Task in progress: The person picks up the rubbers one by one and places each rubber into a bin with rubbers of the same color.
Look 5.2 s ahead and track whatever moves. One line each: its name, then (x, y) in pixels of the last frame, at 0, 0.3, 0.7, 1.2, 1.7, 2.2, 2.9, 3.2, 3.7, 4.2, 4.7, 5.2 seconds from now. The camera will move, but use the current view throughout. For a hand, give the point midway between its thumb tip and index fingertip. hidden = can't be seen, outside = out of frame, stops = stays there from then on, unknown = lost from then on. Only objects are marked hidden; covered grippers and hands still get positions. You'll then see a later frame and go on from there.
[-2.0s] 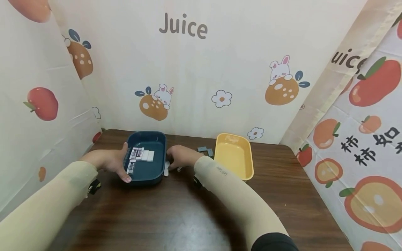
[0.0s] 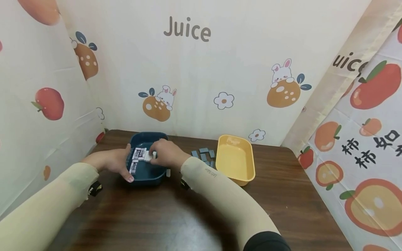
white rounded eraser: (148, 158) (143, 165) (139, 168) stops
small white eraser with printed sleeve: (182, 168) (182, 168) (182, 168) (182, 168) (182, 168) (182, 168) (181, 169) (180, 162) (177, 151) (155, 155) (152, 159) (149, 163)
right hand: (149, 160) (142, 168) (140, 169) (139, 169) (160, 155) (176, 156) (181, 170) (183, 168) (175, 155) (153, 156) (147, 170) (143, 170)

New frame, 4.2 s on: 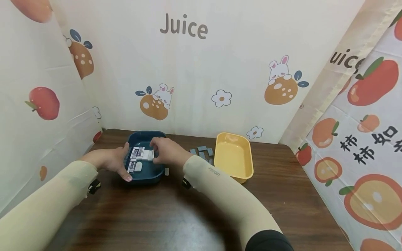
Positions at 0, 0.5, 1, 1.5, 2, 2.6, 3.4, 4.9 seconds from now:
small white eraser with printed sleeve: (153, 154) (149, 158) (146, 162) (143, 166) stops
small white eraser: (166, 172) (166, 172) (166, 172) (166, 172) (166, 172) (166, 171) (168, 166) (148, 158)
right hand: (150, 156) (145, 169) (140, 169) (141, 161) (163, 157) (166, 172) (167, 169) (145, 160)

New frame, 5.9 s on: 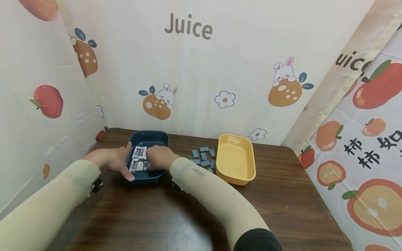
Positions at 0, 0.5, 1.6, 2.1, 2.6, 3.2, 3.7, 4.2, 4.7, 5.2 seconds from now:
blue-grey eraser: hidden hidden (198, 162) (198, 162) (198, 162) (200, 162) hidden hidden hidden (222, 145)
left hand: (130, 161) (130, 160) (131, 162) (168, 145) (200, 151) (198, 163) (198, 165) (196, 164) (199, 157) (219, 150)
right hand: (146, 166) (148, 160) (238, 155) (247, 168) (247, 168) (249, 164) stops

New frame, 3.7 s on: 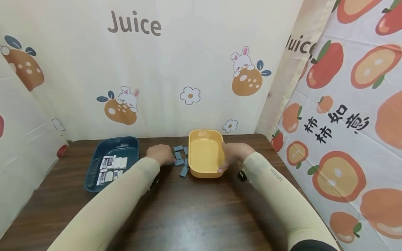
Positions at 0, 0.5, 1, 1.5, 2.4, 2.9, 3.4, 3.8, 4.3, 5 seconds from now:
blue-grey eraser: hidden hidden hidden (191, 142) hidden hidden hidden (214, 150) stops
left hand: (170, 165) (168, 165) (170, 157) (189, 147) (214, 143) (216, 147) (215, 150) (212, 143) (181, 137) (169, 157)

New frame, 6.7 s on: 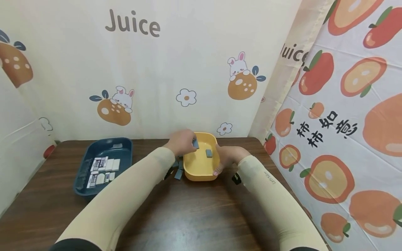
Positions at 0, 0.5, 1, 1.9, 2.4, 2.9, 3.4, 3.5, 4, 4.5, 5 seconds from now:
blue-grey eraser: (195, 144) (206, 151) hidden hidden hidden (203, 154) stops
left hand: (193, 148) (202, 152) (203, 153) (205, 151) (204, 153) (188, 136) (170, 152) (173, 158) (181, 168) stops

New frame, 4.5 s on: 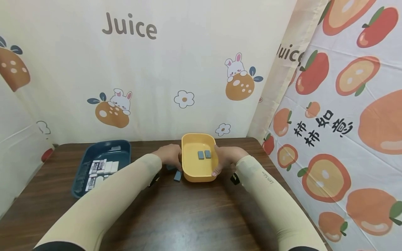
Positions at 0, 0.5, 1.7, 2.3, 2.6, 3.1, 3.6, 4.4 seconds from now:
left hand: (181, 170) (180, 168) (193, 155) (194, 157) (197, 156) (194, 155) (187, 141) (177, 169)

